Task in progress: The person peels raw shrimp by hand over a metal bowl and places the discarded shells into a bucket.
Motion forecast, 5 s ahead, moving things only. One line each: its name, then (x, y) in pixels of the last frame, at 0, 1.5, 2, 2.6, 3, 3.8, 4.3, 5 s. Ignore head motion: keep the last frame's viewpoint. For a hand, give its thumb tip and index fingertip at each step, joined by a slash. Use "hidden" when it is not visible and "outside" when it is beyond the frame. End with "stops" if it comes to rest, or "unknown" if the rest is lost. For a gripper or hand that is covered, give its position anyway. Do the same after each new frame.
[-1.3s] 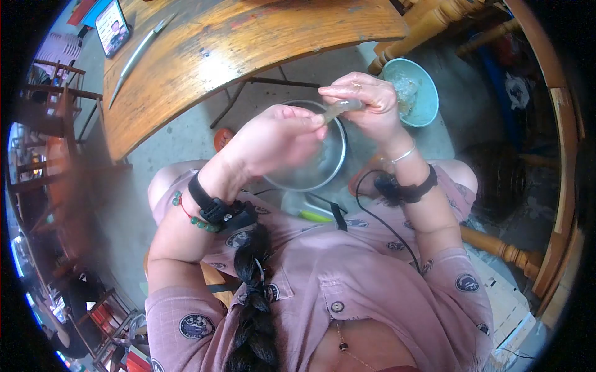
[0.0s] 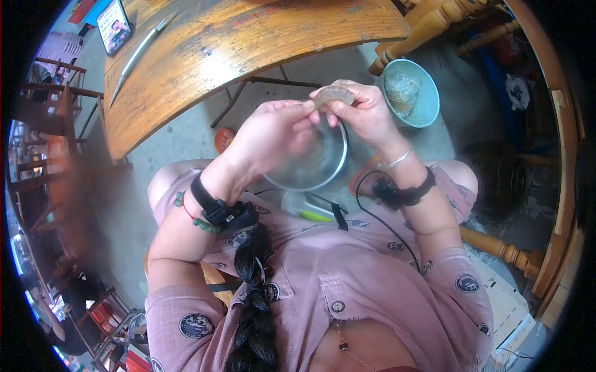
raw gray shrimp: (332, 95) (324, 126) hidden hidden hidden hidden hidden hidden
raw gray shrimp: hidden hidden hidden hidden hidden hidden outside (325, 93)
left hand: (312, 101)/(318, 117) (316, 121)/(314, 131) (311, 128)/(309, 133) (298, 125)/(297, 116) (311, 139)/(310, 125) (309, 138)/(308, 126) (310, 138)/(307, 128) (285, 77)/(290, 78)
right hand: (327, 101)/(315, 97) (423, 55)/(422, 60) (435, 73)/(434, 70) (424, 57)/(426, 61) outside outside outside (339, 104)/(357, 112)

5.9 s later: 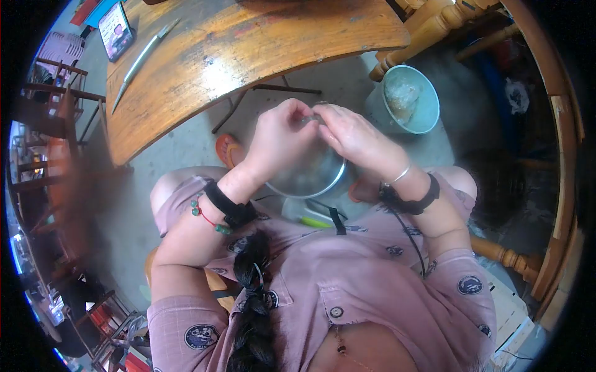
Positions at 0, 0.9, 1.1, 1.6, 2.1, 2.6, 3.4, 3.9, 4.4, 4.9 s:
left hand: (312, 119)/(307, 115) (309, 119)/(310, 116) (310, 117)/(312, 114) (318, 122)/(315, 113) (311, 120)/(307, 106) (302, 105)/(306, 97) (310, 115)/(306, 114) (311, 111)/(312, 111) (309, 112)/(309, 102) (309, 121)/(308, 114)
right hand: (320, 127)/(323, 117) (317, 127)/(325, 123) (320, 123)/(322, 125) (325, 110)/(328, 127) (339, 100)/(347, 118) (413, 85)/(422, 85) (319, 115)/(313, 110) (322, 109)/(314, 105) (332, 100)/(325, 99) (324, 123)/(321, 110)

